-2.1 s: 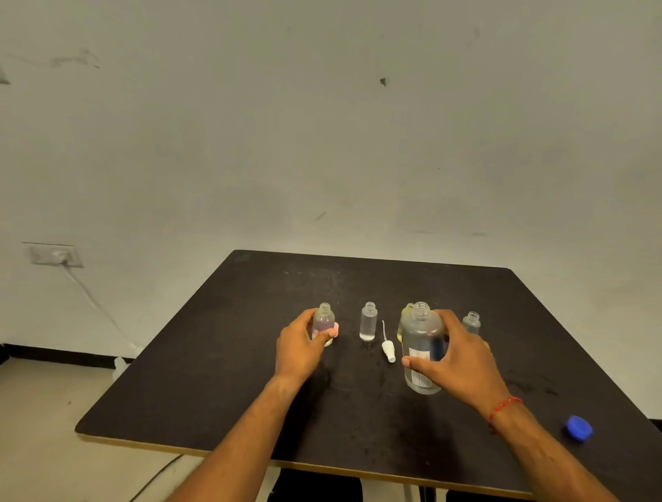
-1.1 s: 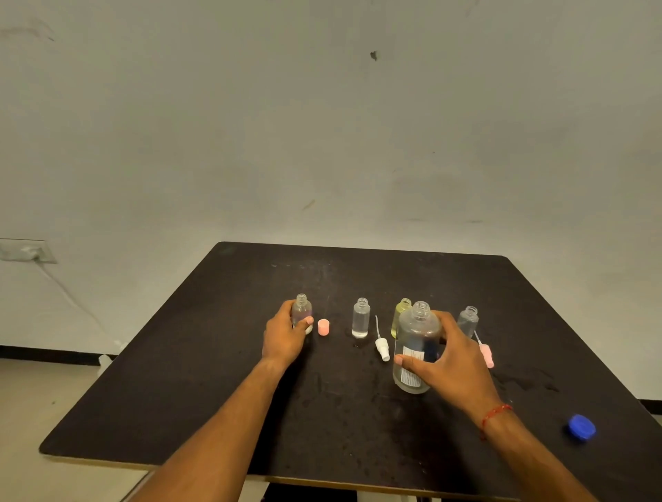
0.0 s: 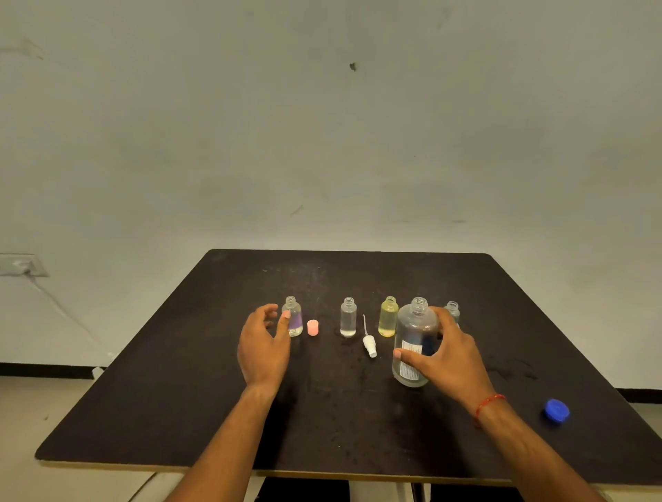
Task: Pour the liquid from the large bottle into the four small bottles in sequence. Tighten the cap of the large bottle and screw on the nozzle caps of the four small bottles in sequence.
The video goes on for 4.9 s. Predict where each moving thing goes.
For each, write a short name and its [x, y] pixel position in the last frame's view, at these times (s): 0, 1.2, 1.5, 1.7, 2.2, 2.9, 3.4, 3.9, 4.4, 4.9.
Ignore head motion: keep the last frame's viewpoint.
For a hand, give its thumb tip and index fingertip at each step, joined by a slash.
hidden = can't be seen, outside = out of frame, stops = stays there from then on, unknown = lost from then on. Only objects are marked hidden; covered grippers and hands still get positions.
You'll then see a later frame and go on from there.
large clear bottle with white label: [415, 343] [520, 354] [529, 354] [533, 353] [534, 355] [534, 352] [535, 356] stops
blue screw cap: [556, 411] [556, 411] [556, 411] [556, 411] [556, 411] [576, 394] [585, 336] [576, 328] [561, 319] [562, 319]
left hand: [285, 311]/[277, 306] [432, 356]/[431, 351] [446, 357]/[443, 354] [452, 359]/[449, 356] [483, 373]/[475, 360] [554, 379]/[511, 334] [553, 383]/[512, 337] [557, 385]/[517, 340] [556, 384]/[518, 340] [558, 384]/[522, 341]
right hand: [393, 354]/[419, 312] [496, 362]/[526, 328] [506, 362]/[538, 329] [510, 361]/[543, 329] [529, 380]/[575, 343] [563, 407]/[571, 386] [574, 349]/[582, 323] [574, 343]/[561, 317] [556, 328]/[552, 309] [550, 326]/[559, 293]

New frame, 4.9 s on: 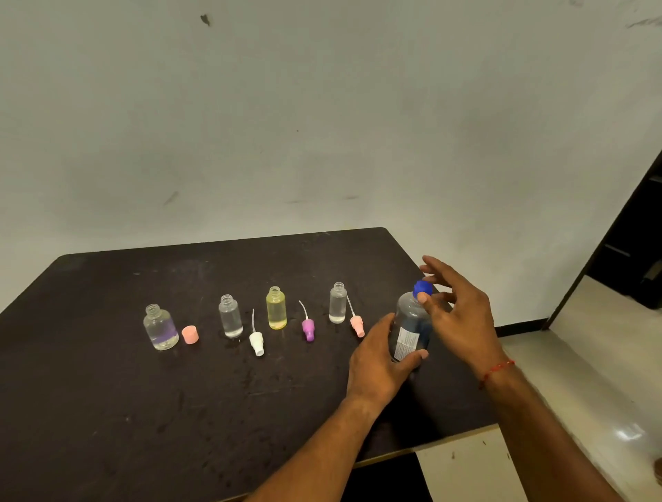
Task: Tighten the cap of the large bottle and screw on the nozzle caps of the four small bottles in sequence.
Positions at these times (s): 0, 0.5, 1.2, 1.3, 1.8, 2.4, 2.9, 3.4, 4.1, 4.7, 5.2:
left hand: [427, 349]/[400, 312] [428, 348]/[398, 311] [428, 349]/[398, 312] [428, 348]/[399, 313] [428, 349]/[400, 313] [427, 350]/[400, 314] [427, 350]/[401, 313] [427, 350]/[399, 312] [427, 350]/[397, 312] [429, 350]/[398, 310] [358, 340]/[355, 329]
right hand: [416, 296]/[422, 263] [412, 293]/[424, 264] [416, 296]/[416, 276] [416, 295]/[417, 279] [418, 300]/[418, 275] [419, 298]/[415, 278] [417, 300]/[421, 266] [412, 297]/[424, 268] [415, 299]/[419, 268] [410, 301]/[426, 269] [383, 328]/[392, 313]

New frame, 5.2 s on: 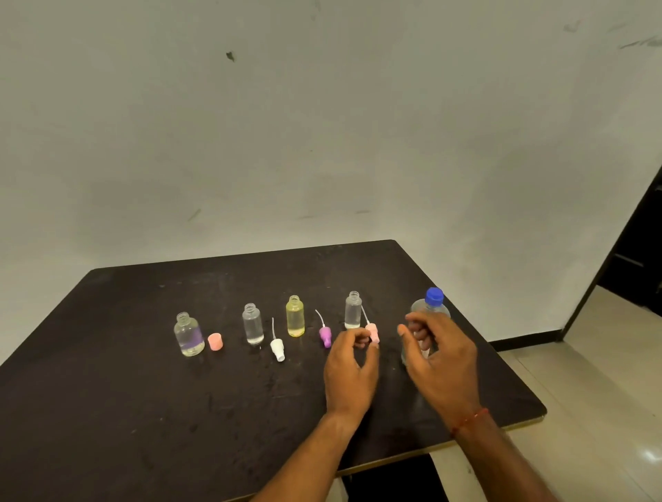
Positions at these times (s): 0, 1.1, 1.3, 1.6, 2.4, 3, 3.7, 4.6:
pink spray nozzle cap: [372, 331] [368, 315] [369, 308] [372, 289] [377, 276] [362, 282] stops
left hand: [374, 345]/[371, 335] [364, 306]/[355, 302] [363, 307]/[357, 306] [359, 300]/[355, 302] [359, 300]/[351, 293] [362, 303]/[359, 292] stops
right hand: [399, 332]/[407, 318] [367, 323]/[369, 318] [363, 312]/[368, 308] [368, 291]/[372, 282] [373, 286]/[369, 269] [357, 293]/[353, 274] [357, 295]/[354, 265] [349, 290]/[358, 261]

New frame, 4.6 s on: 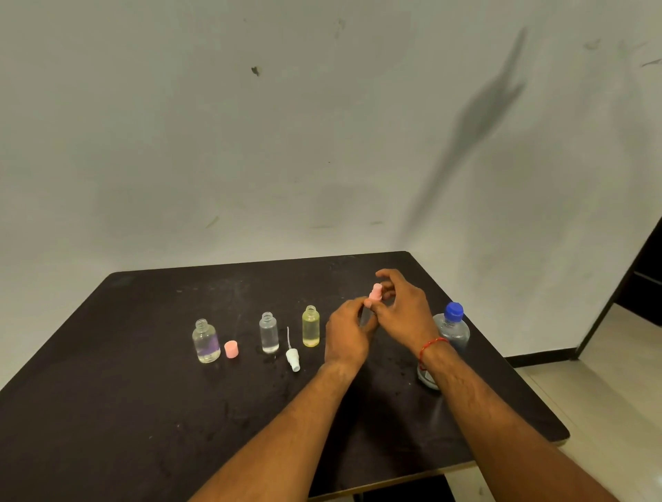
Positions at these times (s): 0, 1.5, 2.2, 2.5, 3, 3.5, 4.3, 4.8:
left hand: [377, 313]/[378, 304] [378, 310]/[380, 304] [380, 308]/[379, 301] [381, 307]/[385, 307] [375, 309]/[384, 320] [370, 319]/[365, 304] [333, 323]/[331, 316] [315, 331]/[303, 318]
right hand: [366, 302]/[376, 274] [367, 303]/[374, 271] [373, 299]/[373, 275] [372, 298]/[371, 286] [375, 298]/[375, 291] [372, 299]/[367, 292] [370, 306]/[377, 292] [334, 340]/[348, 329]

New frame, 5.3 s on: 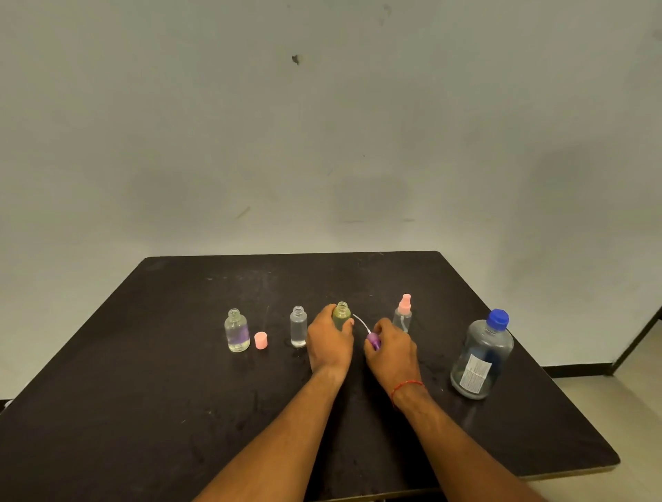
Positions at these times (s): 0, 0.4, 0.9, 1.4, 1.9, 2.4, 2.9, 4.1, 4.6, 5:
small yellow bottle: [341, 318] [343, 315] [351, 314] [357, 318] [358, 319] [358, 319] [356, 316] stops
purple spray nozzle cap: [373, 340] [394, 304] [388, 294] [367, 297] [366, 296] [365, 295] [365, 294] stops
left hand: [349, 319]/[344, 309] [352, 315]/[343, 303] [359, 315]/[350, 301] [367, 318]/[363, 305] [367, 317]/[365, 306] [367, 317]/[364, 305] [366, 312]/[364, 304] [368, 311]/[365, 305] [368, 314]/[366, 305] [373, 315]/[369, 302]
right hand: [369, 339]/[373, 339] [384, 305]/[388, 292] [384, 301]/[382, 284] [368, 306]/[360, 293] [362, 302]/[361, 291] [359, 306]/[360, 294] [361, 307]/[359, 289] [362, 305]/[362, 282] [362, 304]/[362, 285] [364, 299]/[366, 280]

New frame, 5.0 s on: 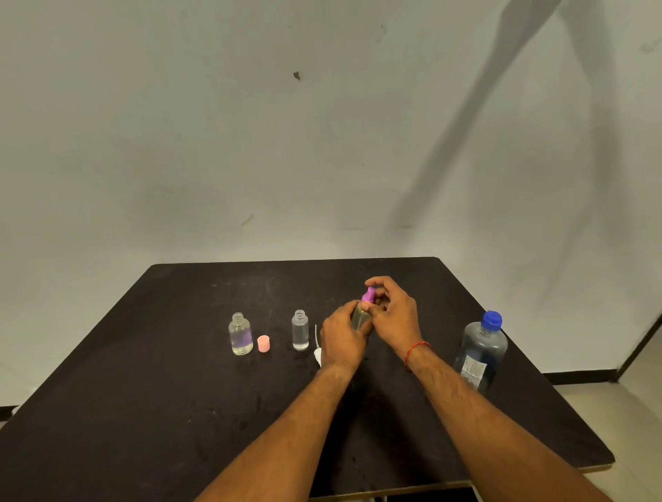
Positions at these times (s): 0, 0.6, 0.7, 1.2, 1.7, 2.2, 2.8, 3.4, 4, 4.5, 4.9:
small yellow bottle: [360, 318] [362, 319] [362, 320] [362, 322] [361, 326] [363, 331] [357, 332] [357, 332] hidden hidden hidden
white spray nozzle cap: [318, 356] [318, 356] [318, 356] [318, 356] [318, 356] [318, 356] [318, 356] [320, 352] [335, 301] [334, 300] [316, 300]
left hand: [373, 319]/[369, 306] [368, 314]/[374, 326] [374, 317]/[376, 322] [370, 319]/[375, 322] [368, 327]/[370, 322] [356, 322]/[342, 304] [303, 328]/[300, 325] [312, 336]/[309, 327] [309, 327]/[303, 313] [312, 325]/[305, 310] [322, 328]/[317, 315]
right hand: [363, 303]/[365, 285] [366, 295]/[373, 281] [363, 303]/[368, 276] [365, 301]/[377, 284] [363, 310]/[364, 299] [360, 316]/[364, 300] [335, 332]/[341, 324] [321, 352]/[326, 350] [340, 308]/[332, 293] [337, 305]/[330, 292] [322, 310]/[315, 293]

